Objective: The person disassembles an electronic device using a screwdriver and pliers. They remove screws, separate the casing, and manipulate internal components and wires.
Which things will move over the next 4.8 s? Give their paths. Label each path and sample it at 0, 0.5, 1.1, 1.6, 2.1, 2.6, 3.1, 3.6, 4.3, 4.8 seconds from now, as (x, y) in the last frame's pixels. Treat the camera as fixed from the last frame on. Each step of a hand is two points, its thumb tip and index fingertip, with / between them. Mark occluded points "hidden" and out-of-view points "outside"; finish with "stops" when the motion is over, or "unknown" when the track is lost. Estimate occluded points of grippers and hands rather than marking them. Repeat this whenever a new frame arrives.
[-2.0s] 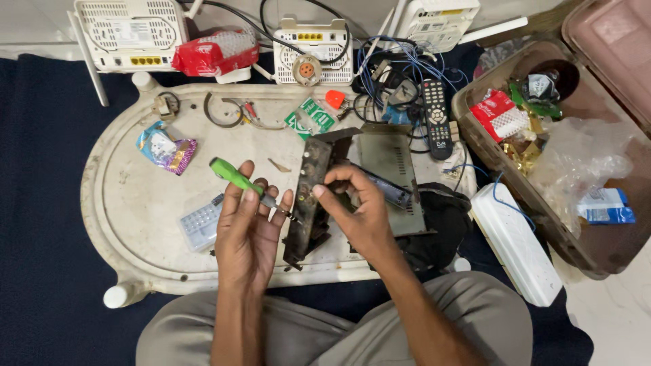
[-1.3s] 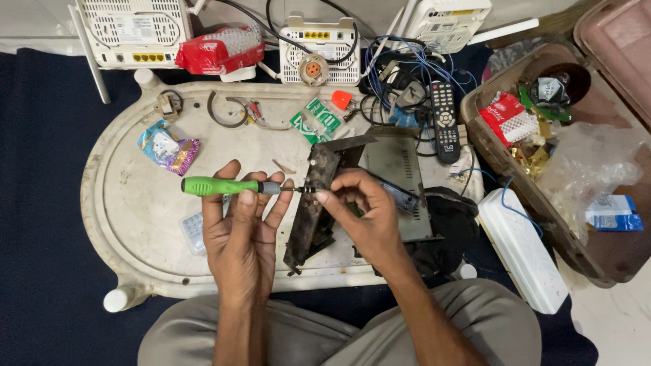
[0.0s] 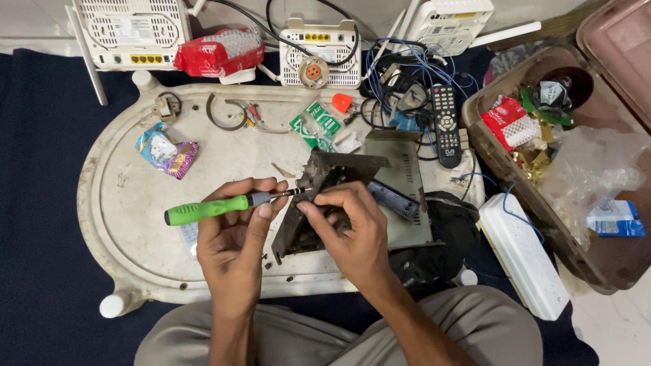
green-handled screwdriver: (234, 203) (206, 203) (243, 187) (289, 186) (262, 179) (269, 181) (284, 195) (303, 206) (299, 202) (289, 201)
left hand: (266, 208)/(249, 182) (246, 208)/(225, 182) (266, 206)/(247, 172) (285, 206)/(286, 179) (259, 194)/(267, 175) (275, 194)/(270, 175) (292, 208)/(287, 195) (331, 201)/(310, 190) (324, 197)/(305, 197) (303, 196)/(302, 185)
right hand: (305, 207)/(319, 201) (290, 219)/(306, 208) (315, 207)/(324, 197) (307, 221)/(317, 207) (325, 203)/(339, 166) (365, 180)/(358, 158) (361, 180)/(366, 149) (349, 185)/(345, 162) (343, 187)/(338, 164) (336, 189)/(335, 165)

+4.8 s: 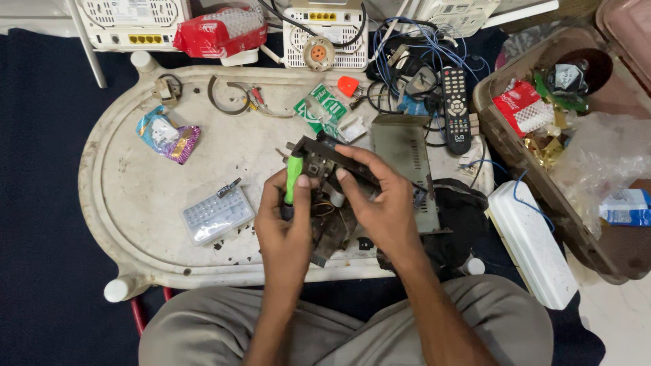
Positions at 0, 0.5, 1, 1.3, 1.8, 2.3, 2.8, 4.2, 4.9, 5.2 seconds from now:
green-handled screwdriver: (292, 185) (283, 192) (291, 212) stops
dark metal device chassis with circuit board: (330, 195) (346, 180) (349, 176) (350, 179) (350, 179) (361, 180) (353, 194) (370, 187) stops
red-handled pliers: (144, 311) (144, 311) (144, 311) (144, 311) (144, 311) (144, 311) (144, 311) (144, 311) (140, 344) (74, 355)
left hand: (307, 180)/(306, 169) (289, 200)/(279, 182) (303, 211)/(284, 211) (303, 209)/(283, 206) (298, 202)/(284, 196) (297, 200)/(282, 193) (307, 192)/(295, 183) (123, 272)/(111, 254) (114, 337)/(118, 343) outside/(38, 357)
right hand: (341, 173)/(340, 149) (379, 155)/(381, 133) (380, 163)/(386, 138) (368, 167)/(381, 137) (355, 181)/(373, 146) (378, 180)/(386, 151) (363, 177)/(374, 155) (158, 281)/(144, 255) (76, 353)/(71, 328) (54, 360)/(30, 317)

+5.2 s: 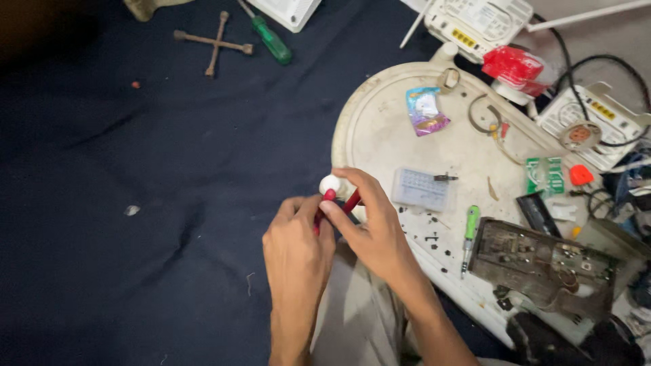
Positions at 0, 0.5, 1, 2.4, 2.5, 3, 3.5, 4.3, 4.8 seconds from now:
dark metal device chassis with circuit board: (544, 269) (544, 269) (544, 269) (512, 258) (515, 259) (501, 255) (543, 246) stops
red-handled pliers: (330, 211) (536, 221) (599, 256) (521, 250) (517, 254) (508, 256) (519, 259) (506, 266) (496, 258)
left hand: (323, 210)/(320, 196) (521, 217)/(544, 193) (593, 291)/(639, 281) (523, 258)/(520, 253) (519, 262)/(515, 256) (512, 268)/(503, 259) (518, 277)/(514, 264) (503, 281)/(500, 269) (491, 273)/(490, 259)
right hand: (329, 205)/(340, 169) (545, 242)/(566, 211) (623, 304)/(585, 265) (610, 245)/(607, 261) (618, 247)/(611, 254) (577, 233)/(573, 246) (592, 242)/(591, 252) (608, 252)/(608, 241) (609, 249)/(605, 239)

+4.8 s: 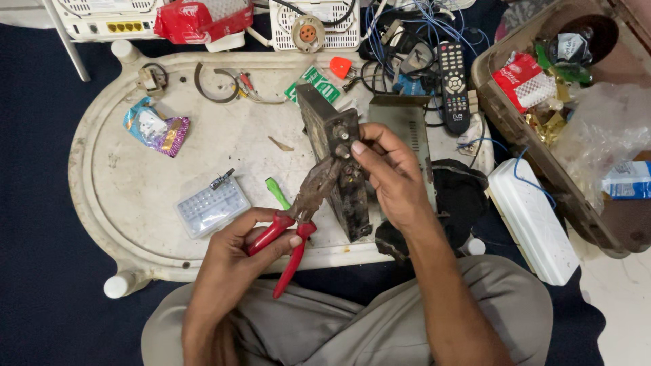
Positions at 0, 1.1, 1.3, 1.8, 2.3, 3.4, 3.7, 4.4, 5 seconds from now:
dark metal device chassis with circuit board: (338, 166) (335, 169) (334, 169) (319, 173) (319, 172) (322, 176) (323, 174) (330, 173) (328, 177)
red-handled pliers: (300, 217) (292, 217) (289, 217) (287, 211) (279, 215) (282, 219) (285, 217) (298, 210) (283, 217)
left hand: (294, 242)/(289, 227) (283, 241)/(279, 231) (280, 243)/(275, 229) (273, 236)/(270, 220) (266, 243)/(263, 228) (278, 239)/(287, 239) (278, 235)/(290, 238) (297, 224)/(310, 218) (277, 236)/(283, 237)
right hand: (357, 147)/(349, 139) (344, 156)/(340, 152) (342, 159)/(338, 151) (322, 200)/(320, 158) (318, 200)/(319, 164) (317, 199)/(316, 166) (319, 193)/(317, 160) (325, 181)/(326, 150) (321, 193)/(319, 159)

